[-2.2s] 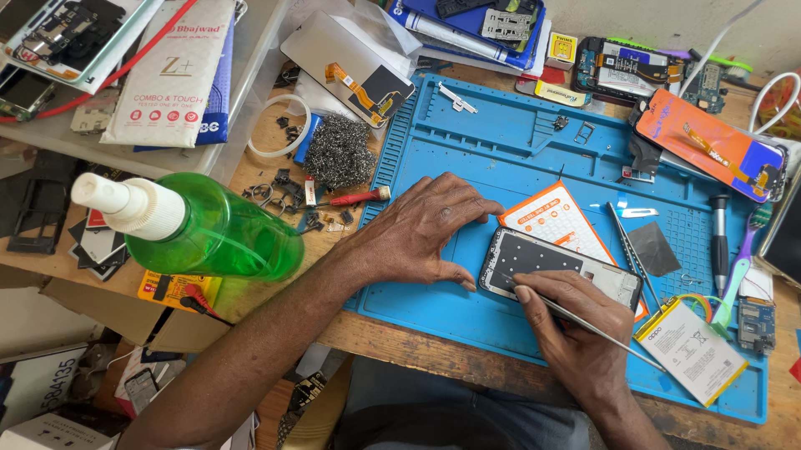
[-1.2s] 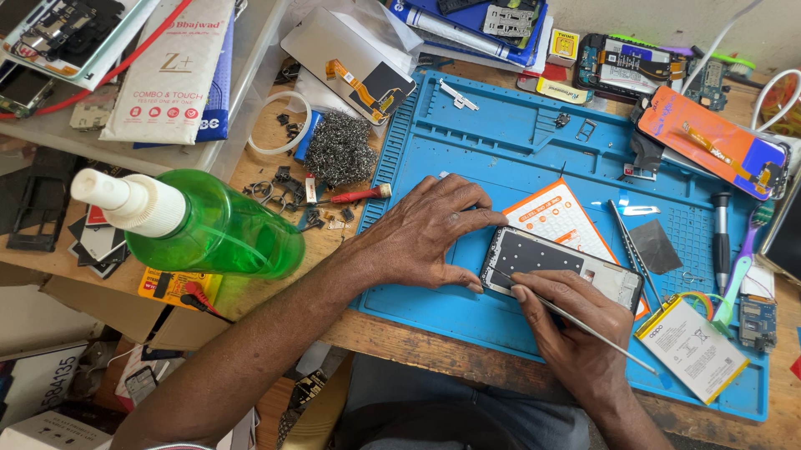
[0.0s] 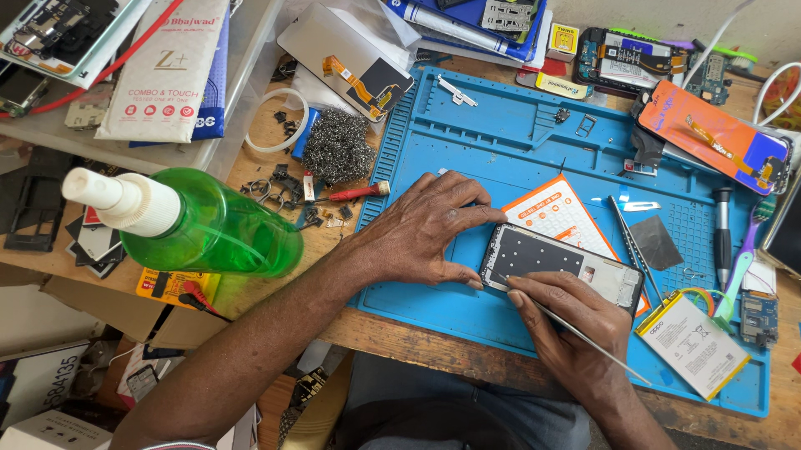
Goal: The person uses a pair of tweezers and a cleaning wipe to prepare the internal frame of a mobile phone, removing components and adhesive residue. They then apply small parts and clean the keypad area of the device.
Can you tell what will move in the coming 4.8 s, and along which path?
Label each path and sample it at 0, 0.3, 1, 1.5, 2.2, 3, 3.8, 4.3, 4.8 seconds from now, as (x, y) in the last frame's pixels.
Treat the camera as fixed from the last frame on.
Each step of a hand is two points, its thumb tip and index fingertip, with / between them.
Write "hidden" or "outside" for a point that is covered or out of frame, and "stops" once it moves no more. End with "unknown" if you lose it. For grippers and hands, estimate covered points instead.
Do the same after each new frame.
long flat metal scraper blade: (583, 337) (588, 333) (589, 329) (588, 332) (591, 331) (592, 328) stops

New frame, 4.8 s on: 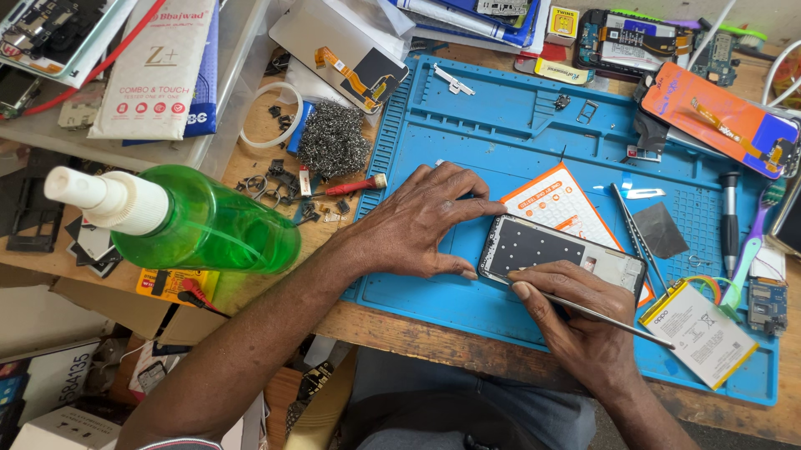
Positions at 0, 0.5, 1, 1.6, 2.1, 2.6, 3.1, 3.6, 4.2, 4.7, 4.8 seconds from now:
phone internal frame: (561, 262) (562, 262) (562, 263) (562, 262) (563, 263) (560, 261) (562, 263) (572, 265) (579, 203) (576, 192) (575, 190)
long flat metal scraper blade: (596, 315) (599, 316) (603, 313) (600, 311) (602, 308) (607, 279) (603, 291) (584, 304) (605, 295) stops
left hand: (464, 291)/(504, 208) (465, 291)/(506, 207) (465, 290)/(505, 209) (465, 290)/(505, 207) (465, 291)/(507, 208) (465, 289)/(505, 208) (466, 291)/(503, 211) (472, 281)/(505, 214) (506, 199)/(508, 182) stops
right hand: (522, 287)/(517, 280) (521, 287)/(518, 280) (525, 285)/(521, 280) (525, 285)/(521, 280) (525, 285)/(522, 279) (524, 278)/(525, 274) (525, 284)/(527, 280) (526, 299)/(515, 280) (538, 261)/(534, 245) stops

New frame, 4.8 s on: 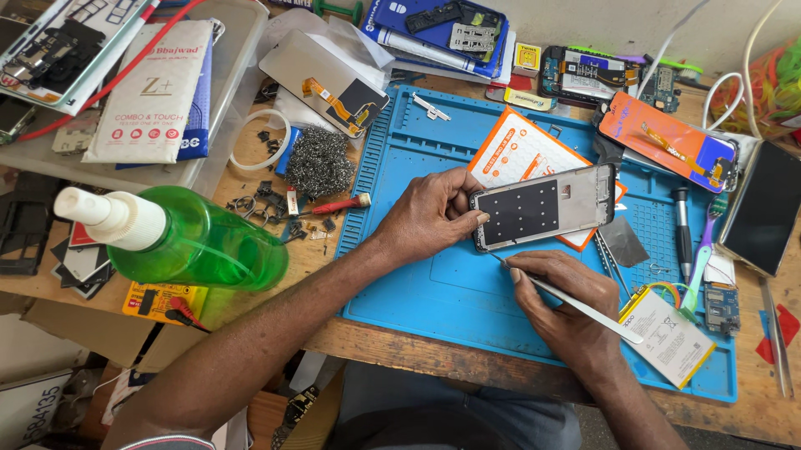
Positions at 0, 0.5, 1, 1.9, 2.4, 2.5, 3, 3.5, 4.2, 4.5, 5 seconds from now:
phone internal frame: (543, 207) (542, 208) (542, 207) (537, 203) (537, 203) (539, 202) (537, 201) (537, 201) (522, 208) (523, 212) (512, 213)
long flat metal scraper blade: (572, 301) (577, 301) (572, 305) (573, 309) (576, 304) (553, 325) (577, 316) (576, 314) (578, 315) (581, 306) (576, 311)
left hand: (482, 219)/(480, 203) (483, 222)/(478, 206) (483, 220)/(478, 204) (481, 222)/(475, 202) (481, 222)/(476, 204) (481, 220)/(474, 201) (481, 221)/(476, 202) (480, 218)/(476, 199) (465, 218)/(464, 201) (485, 227)/(478, 193) (486, 233)/(488, 198)
right hand: (516, 274)/(513, 260) (521, 269)/(521, 260) (517, 272)/(517, 261) (524, 271)/(522, 258) (524, 265)/(525, 254) (504, 282)/(505, 269) (524, 274)/(525, 262) (525, 273)/(524, 262) (527, 272)/(530, 258) (530, 268)/(530, 257) (525, 273)/(523, 261)

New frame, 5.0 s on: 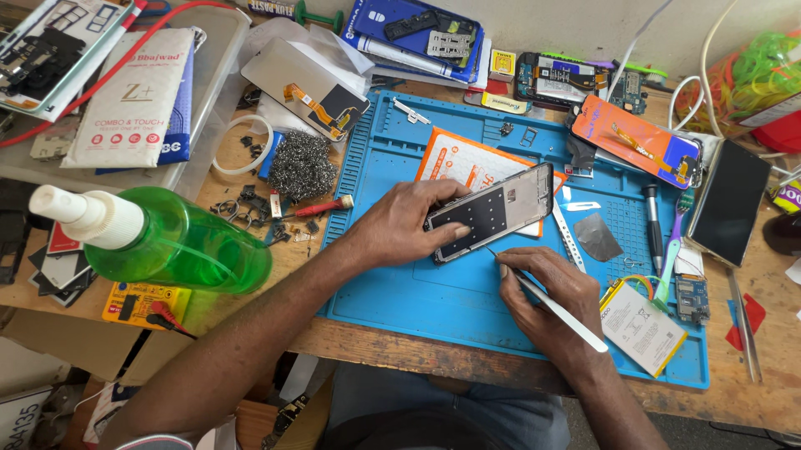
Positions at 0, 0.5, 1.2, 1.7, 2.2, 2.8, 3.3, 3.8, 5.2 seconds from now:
long flat metal scraper blade: (553, 306) (556, 301) (566, 309) (583, 302) (593, 292) (702, 298) (651, 269) stops
perforated metal tweezers: (567, 238) (567, 238) (567, 238) (567, 238) (567, 238) (567, 238) (600, 238) (697, 234) (514, 262)
left hand: (466, 234)/(468, 200) (474, 214)/(484, 186) (472, 222)/(483, 182) (474, 224)/(483, 186) (474, 225)/(484, 185) (480, 217)/(463, 193) (478, 214)/(456, 209) (475, 205)/(477, 189) (481, 218)/(495, 177)
right hand: (505, 272)/(502, 260) (504, 267)/(503, 256) (507, 266)/(505, 255) (524, 260)/(523, 245) (543, 251)/(539, 239) (636, 272)/(619, 277) (573, 288)/(595, 264) (611, 264)/(622, 241) (497, 282)/(497, 269)

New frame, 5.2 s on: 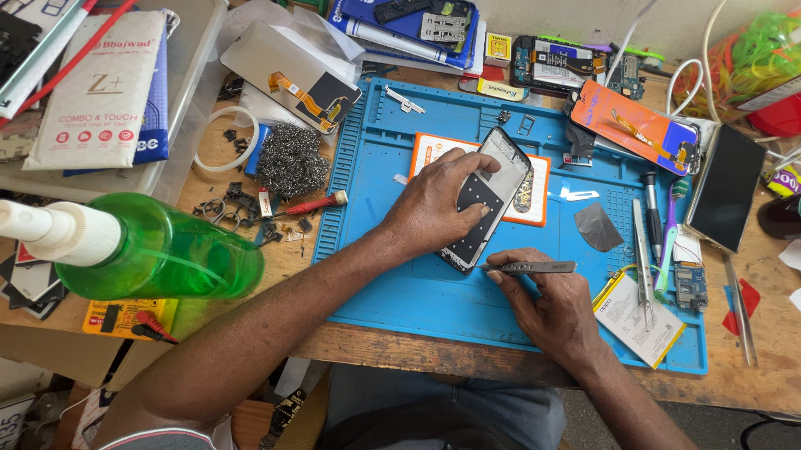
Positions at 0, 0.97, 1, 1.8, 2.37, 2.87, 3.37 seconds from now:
phone internal frame: (483, 200) (486, 199) (486, 198) (486, 200) (495, 211) (512, 236) (490, 222)
perforated metal tweezers: (529, 267) (526, 274) (526, 274) (534, 257) (631, 349) outside outside
left hand: (478, 211)/(491, 169) (480, 210)/(493, 167) (480, 210)/(493, 168) (480, 211)/(491, 170) (524, 272)/(534, 251) (503, 303)/(493, 297) (465, 309)/(465, 277)
right hand: (495, 277)/(494, 263) (493, 280)/(489, 268) (492, 281)/(489, 269) (499, 274)/(498, 259) (562, 297)/(571, 283) (697, 342)/(696, 327) (796, 350)/outside

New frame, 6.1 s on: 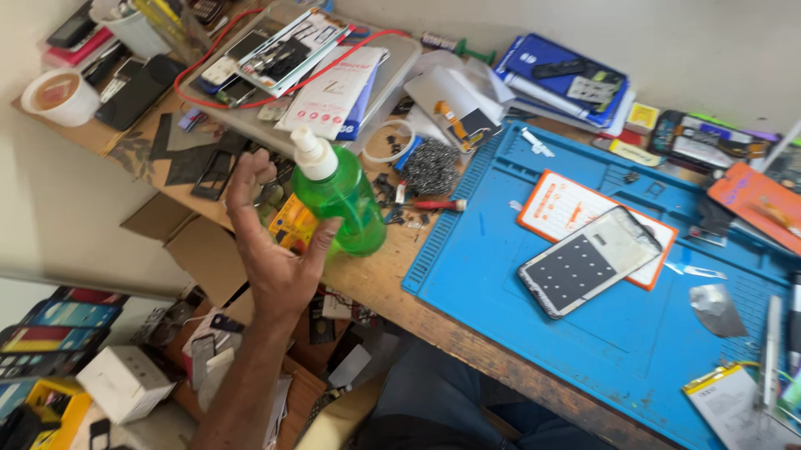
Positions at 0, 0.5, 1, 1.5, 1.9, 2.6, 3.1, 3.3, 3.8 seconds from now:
phone internal frame: (588, 261) (588, 261) (588, 261) (588, 261) (580, 265) (580, 277) (578, 272) (580, 275) (586, 276)
plain steel tweezers: hidden hidden (798, 420) outside outside (788, 436) (702, 313) (685, 305) (668, 291)
green spray bottle: (337, 194) (201, 156) (321, 198) (323, 175) stops
left hand: (332, 220)/(255, 165) (292, 202)/(238, 161) (363, 230)/(317, 174) (374, 230)/(327, 200) (571, 333)/(575, 243) (588, 268)/(571, 251) (597, 271)/(598, 234) (597, 277)/(597, 221) (596, 275)/(595, 223)

